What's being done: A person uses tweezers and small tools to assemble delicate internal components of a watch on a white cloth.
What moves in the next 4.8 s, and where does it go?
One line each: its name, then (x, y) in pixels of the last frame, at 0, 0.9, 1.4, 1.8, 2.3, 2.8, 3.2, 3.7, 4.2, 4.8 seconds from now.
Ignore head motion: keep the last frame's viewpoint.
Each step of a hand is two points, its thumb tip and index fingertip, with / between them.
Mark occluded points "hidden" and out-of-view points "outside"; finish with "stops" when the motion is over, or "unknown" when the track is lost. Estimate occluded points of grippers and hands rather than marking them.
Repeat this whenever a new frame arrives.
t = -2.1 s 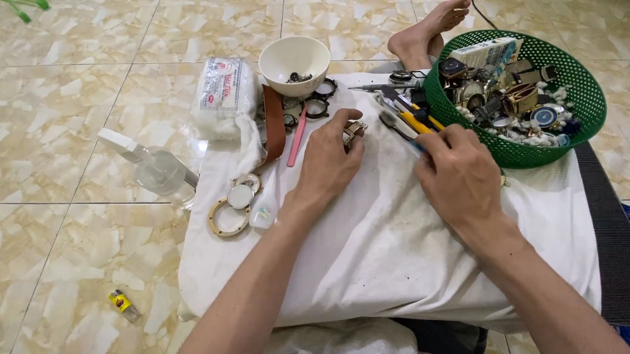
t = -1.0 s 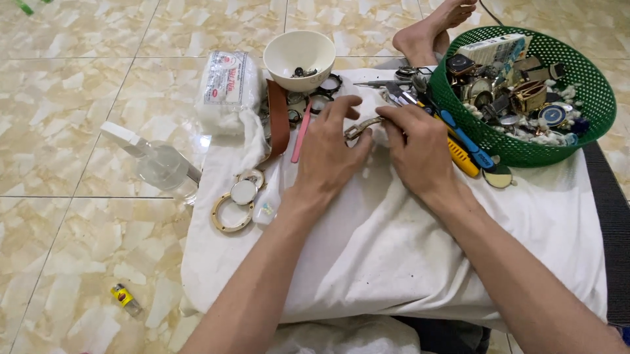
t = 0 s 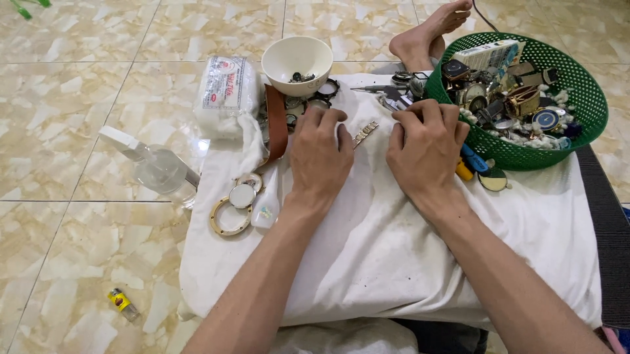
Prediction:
gold metal-link wristwatch: (356, 140) (347, 148) (342, 153) (342, 153) (342, 153) (342, 153) (342, 153) (356, 143) (348, 151) (348, 151)
steel tweezers: hidden (403, 100) (396, 97) (416, 92) (422, 89) (470, 74) (444, 75) (352, 106) (349, 106) (367, 125)
left hand: (339, 126)/(343, 117) (386, 118)/(385, 113) (364, 113)/(348, 88) (371, 108)/(371, 107) (377, 103)/(373, 100) (437, 76)/(441, 67) (440, 87)/(435, 91) (361, 144)/(356, 138) (335, 134)/(325, 116) (333, 122)/(336, 119)
right hand: (399, 124)/(394, 119) (409, 129)/(406, 121) (406, 113)/(404, 111) (426, 115)/(420, 105) (429, 112)/(427, 100) (458, 107)/(464, 86) (449, 106)/(446, 95) (357, 108)/(361, 111) (357, 112)/(358, 116) (379, 134)/(377, 141)

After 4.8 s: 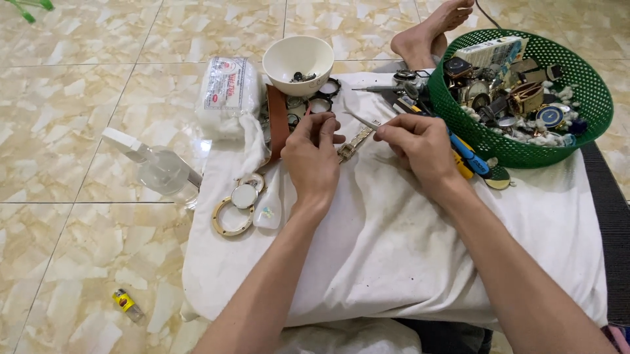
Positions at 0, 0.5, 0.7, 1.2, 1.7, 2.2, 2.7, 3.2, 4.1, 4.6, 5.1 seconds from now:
steel tweezers: (367, 123) (362, 129) (361, 129) (364, 127) (361, 129) (360, 131) (365, 129) (310, 128) (276, 153) (275, 153) (303, 152)
left hand: (333, 121)/(336, 117) (338, 125)/(325, 107) (338, 125)/(325, 106) (337, 123)/(334, 109) (338, 122)/(339, 115) (340, 126)/(336, 111) (312, 112)/(315, 95) (250, 143)/(240, 141) (257, 136)/(254, 156) (261, 143)/(258, 152) (259, 144)/(251, 147)
right hand: (379, 132)/(377, 139) (373, 136)/(370, 139) (374, 138)/(369, 141) (375, 137)/(374, 143) (373, 138)/(370, 142) (373, 138)/(368, 143) (377, 140)/(374, 142) (325, 150)/(313, 135) (273, 167)/(278, 178) (273, 165)/(276, 175) (270, 152)/(275, 156)

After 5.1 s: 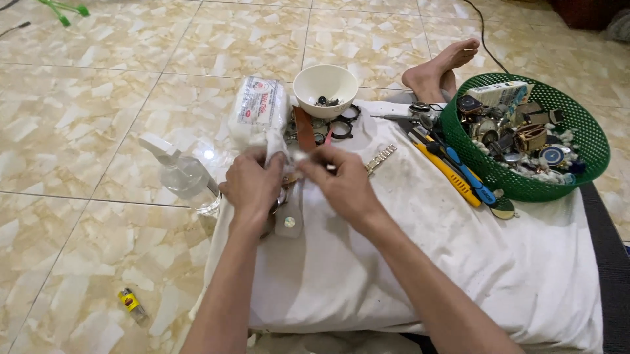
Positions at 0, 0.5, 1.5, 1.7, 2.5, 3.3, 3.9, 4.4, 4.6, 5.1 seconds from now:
steel tweezers: (327, 167) (332, 145) (316, 151) (323, 149) (285, 165) (272, 158) (274, 160) (273, 161) (272, 163) (265, 164)
small cotton tuft: (298, 157) (317, 158) (298, 164) (288, 157) (243, 148) (251, 148) (254, 153) (256, 151) (255, 152) (251, 155)
left hand: (282, 156)/(272, 158) (326, 175)/(323, 154) (281, 149)/(285, 150) (280, 148)/(279, 144) (235, 146)/(245, 141) (242, 149)/(250, 145) (252, 155)/(258, 147) (253, 154)/(254, 143) (256, 155)/(255, 142) (253, 162)/(247, 146)
right hand: (299, 165)/(302, 169) (315, 160)/(326, 175) (305, 165)/(310, 181) (309, 160)/(313, 177) (286, 174)/(283, 177) (283, 162)/(274, 160) (288, 164)/(280, 170) (283, 170)/(275, 170) (282, 171)/(274, 170) (277, 174)/(268, 178)

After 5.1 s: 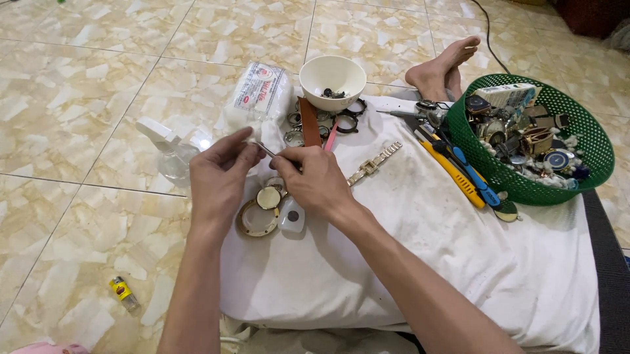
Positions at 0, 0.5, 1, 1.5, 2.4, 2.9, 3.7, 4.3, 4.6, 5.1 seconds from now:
gold metal-link wristwatch: (369, 167) (369, 167) (369, 167) (369, 167) (369, 167) (378, 160) (373, 160) (379, 151) stops
steel tweezers: (269, 151) (190, 153) (190, 152) (189, 152) (301, 135) (400, 161) (405, 160) (407, 158) (409, 155) (401, 149)
small cotton tuft: (254, 142) hidden hidden hidden hidden hidden hidden (395, 147) (397, 145) (389, 141)
left hand: (256, 148)/(250, 132) (203, 160)/(144, 147) (200, 153)/(164, 141) (194, 150)/(162, 140) (140, 141)/(107, 121) (386, 171)/(370, 153) (375, 166)/(368, 155) (378, 152)/(367, 148) (369, 140)/(361, 154) (379, 160)/(369, 148)
right hand: (281, 161)/(271, 166) (201, 165)/(198, 186) (197, 162)/(196, 179) (195, 163)/(193, 177) (306, 148)/(299, 146) (407, 165)/(399, 153) (409, 168)/(404, 161) (417, 168)/(411, 158) (420, 165)/(414, 152) (409, 156)/(406, 146)

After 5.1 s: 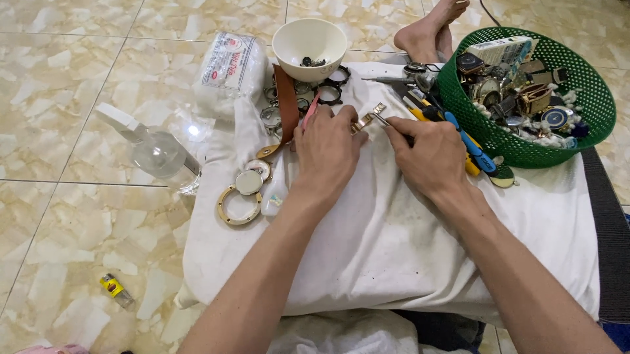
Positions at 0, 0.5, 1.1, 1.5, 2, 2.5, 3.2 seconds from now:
gold metal-link wristwatch: (357, 126) (361, 122) (365, 121) (380, 121) stops
steel tweezers: (384, 121) (392, 120) (393, 126) (393, 127) (394, 128) (395, 127) (400, 129)
small cotton tuft: (371, 114) (382, 112) (386, 119) (386, 122) (386, 120) (387, 120) (393, 122)
left hand: (363, 135)/(351, 123) (368, 131)/(356, 122) (380, 117)/(374, 122) (382, 121)/(377, 125) (381, 121)/(381, 120) (381, 120)/(381, 122) (378, 124)/(372, 120)
right hand: (393, 128)/(390, 117) (398, 126)/(394, 118) (399, 129)/(394, 123) (400, 132)/(396, 124) (405, 134)/(401, 127) (407, 136)/(404, 129) (407, 136)/(405, 132)

